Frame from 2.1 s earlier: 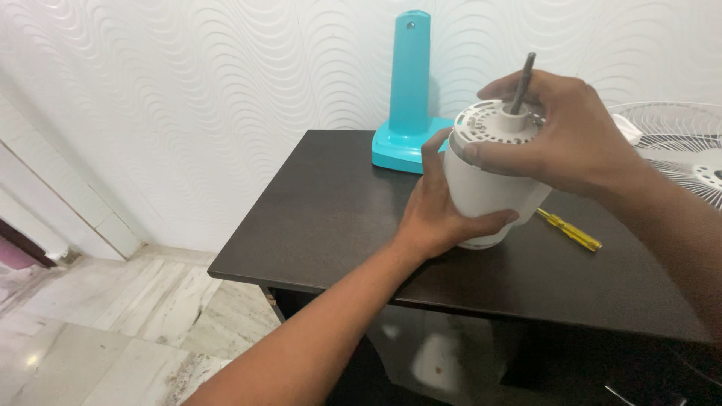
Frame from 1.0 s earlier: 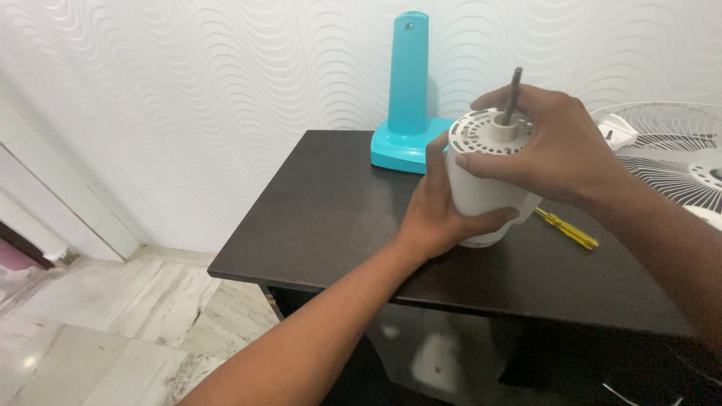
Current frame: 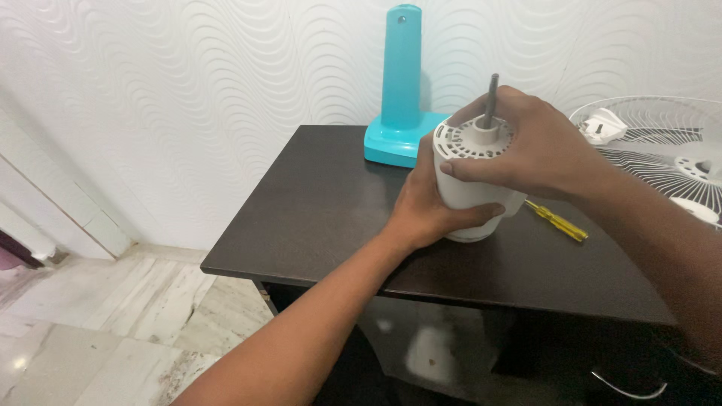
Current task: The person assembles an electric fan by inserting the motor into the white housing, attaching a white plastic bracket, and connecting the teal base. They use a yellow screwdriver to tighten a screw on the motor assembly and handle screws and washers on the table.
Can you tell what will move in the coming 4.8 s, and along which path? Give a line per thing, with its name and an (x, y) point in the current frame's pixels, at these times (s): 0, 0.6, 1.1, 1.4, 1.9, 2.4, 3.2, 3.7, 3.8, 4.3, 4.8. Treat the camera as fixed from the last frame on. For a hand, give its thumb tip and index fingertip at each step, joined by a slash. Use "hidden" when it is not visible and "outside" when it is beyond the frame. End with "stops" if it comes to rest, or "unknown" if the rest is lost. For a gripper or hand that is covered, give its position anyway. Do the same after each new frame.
white fan motor housing: (476, 180) (481, 183) (486, 179) (497, 174) (505, 182) (506, 185) (511, 183) (492, 183) (494, 179) (479, 186) (476, 189)
left hand: (499, 214)/(449, 127) (495, 217)/(451, 129) (476, 214)/(466, 123) (513, 223)/(474, 124) (515, 231)/(480, 129) (512, 236)/(481, 128) (512, 234)/(480, 128) (488, 222)/(520, 147) (495, 222)/(490, 133) (446, 155)/(441, 154) (440, 128)/(430, 145)
right hand: (455, 178)/(466, 128) (447, 174)/(457, 132) (478, 184)/(478, 119) (487, 148)/(533, 130) (497, 161)/(501, 124) (494, 170)/(496, 131) (505, 149)/(527, 94) (514, 187)/(517, 151) (517, 192)/(524, 146) (505, 211)/(533, 143) (513, 202)/(522, 148)

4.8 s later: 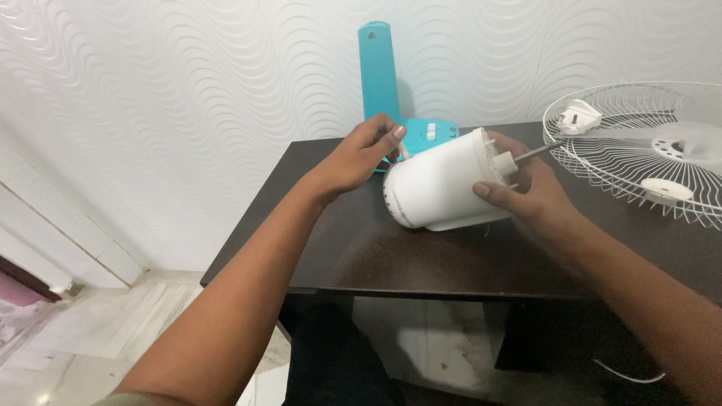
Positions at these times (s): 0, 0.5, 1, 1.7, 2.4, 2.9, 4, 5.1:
white fan motor housing: (443, 183) (444, 182) (444, 183) (446, 182) (426, 175) (423, 172) (412, 164) (421, 159)
left hand: (404, 129)/(399, 146) (409, 146)/(404, 149) (420, 198)/(410, 144) (437, 231)/(412, 152) (411, 196)/(381, 148) (405, 190)/(370, 130) (376, 169)/(361, 129) (419, 198)/(343, 117)
right hand: (475, 191)/(485, 140) (479, 190)/(488, 140) (478, 217)/(490, 138) (489, 223)/(490, 144) (469, 188)/(489, 155) (465, 180)/(479, 147) (446, 110)/(433, 125) (446, 154)/(455, 116)

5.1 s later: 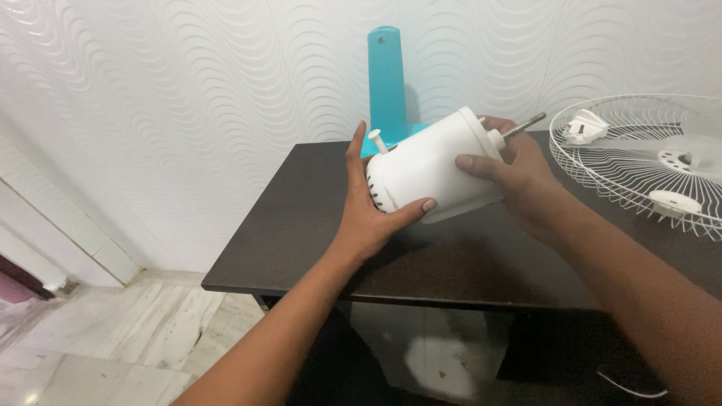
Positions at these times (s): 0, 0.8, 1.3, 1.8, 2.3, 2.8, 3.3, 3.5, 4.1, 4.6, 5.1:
white fan motor housing: (434, 167) (453, 180) (441, 176) (440, 174) (426, 170) (379, 148) (382, 149) stops
white plastic bracket: (585, 127) (585, 127) (585, 127) (585, 127) (596, 137) (593, 118) (526, 129) (495, 150) (464, 182) (480, 171) (503, 163)
left hand: (432, 206)/(357, 123) (439, 217)/(420, 158) (437, 225)/(414, 160) (436, 225)/(414, 159) (426, 211)/(406, 166) (388, 169)/(382, 160) stops
right hand: (461, 163)/(469, 125) (491, 186)/(477, 124) (466, 184)/(475, 131) (545, 126)/(549, 102) (578, 164)/(581, 137) (592, 130)/(596, 121) (543, 142)/(532, 101) (507, 164)/(493, 142) (478, 180)/(466, 181) (499, 157)/(481, 168) (503, 167)/(488, 163)

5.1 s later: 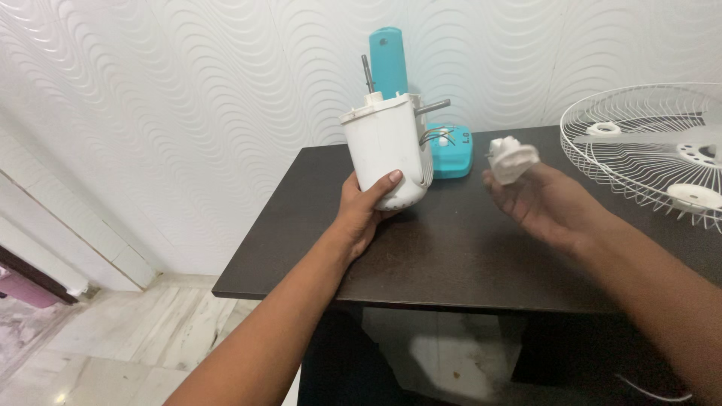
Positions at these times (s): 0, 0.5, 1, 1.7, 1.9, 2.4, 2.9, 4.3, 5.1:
white fan motor housing: (388, 152) (388, 153) (389, 154) (388, 150) (387, 151) (390, 151) (397, 156) (417, 167) (414, 195)
white plastic bracket: (511, 160) (486, 219) (463, 221) (465, 219) (473, 206) (490, 127) (485, 128) (477, 186) (456, 235)
small white wing screw: hidden (483, 196) (484, 176) (526, 183) stops
left hand: (396, 173)/(389, 165) (397, 174)/(390, 165) (398, 175)/(391, 166) (396, 171)/(391, 163) (396, 172)/(391, 164) (400, 173)/(391, 165) (406, 178)/(394, 164) (421, 201)/(402, 166) (410, 199)/(378, 196)
right hand: (511, 164)/(496, 160) (488, 199)/(471, 181) (483, 179)/(481, 177) (465, 228)/(457, 199) (470, 219)/(463, 195) (505, 112)/(483, 127) (489, 129)/(481, 121) (480, 180)/(479, 159) (458, 231)/(470, 197)

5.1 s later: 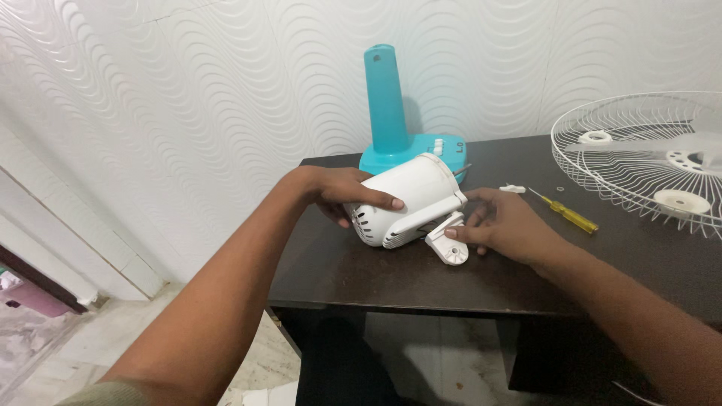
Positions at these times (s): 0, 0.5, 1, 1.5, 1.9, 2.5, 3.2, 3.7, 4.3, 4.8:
white fan motor housing: (406, 201) (408, 197) (406, 198) (399, 193) (402, 198) (399, 203) (394, 204) stops
white plastic bracket: (448, 240) (449, 236) (452, 232) (439, 223) (441, 236) (442, 240) (445, 235) stops
white wire fan grille: (670, 158) (670, 158) (670, 158) (670, 158) (670, 158) (670, 158) (684, 160) (689, 147) (676, 163) (676, 163)
left hand: (400, 205)/(372, 202) (398, 201)/(376, 187) (394, 198)/(366, 184) (387, 184)/(371, 192) (395, 200)/(372, 181) (436, 229)/(457, 165) (429, 224)/(438, 167) (432, 220)/(434, 166) (426, 215)/(433, 162) (429, 220)/(429, 150)
right hand: (448, 236)/(462, 203) (452, 232)/(465, 200) (454, 260)/(462, 195) (439, 224)/(450, 192) (449, 226)/(459, 204) (456, 228)/(460, 202) (612, 231)/(628, 204) (643, 193)/(653, 178) (597, 194)/(608, 173) (452, 261)/(447, 224)

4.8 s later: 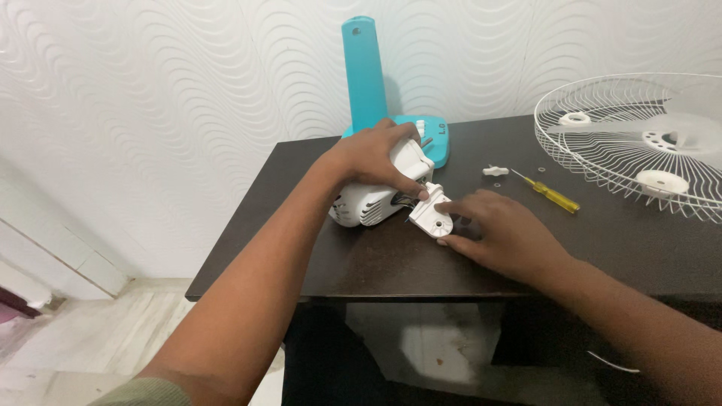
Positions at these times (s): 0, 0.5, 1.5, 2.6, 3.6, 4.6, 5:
white fan motor housing: (378, 184) (383, 185) (333, 195) (323, 194) (304, 192) stops
white plastic bracket: (431, 213) (425, 211) (382, 200) (370, 190) (350, 166) stops
teal fan base: (371, 116) (371, 116) (383, 135) (428, 87) (480, 102) (496, 114) (498, 116)
left hand: (419, 203)/(414, 133) (417, 204)/(423, 146) (366, 196)/(361, 143) (353, 188)/(339, 138) (335, 165)/(315, 143) stops
right hand: (443, 242)/(436, 206) (438, 235)/(435, 206) (419, 183)/(419, 153) (421, 41)/outside (406, 162)/(378, 130) (426, 184)/(399, 160) (415, 189)/(395, 161)

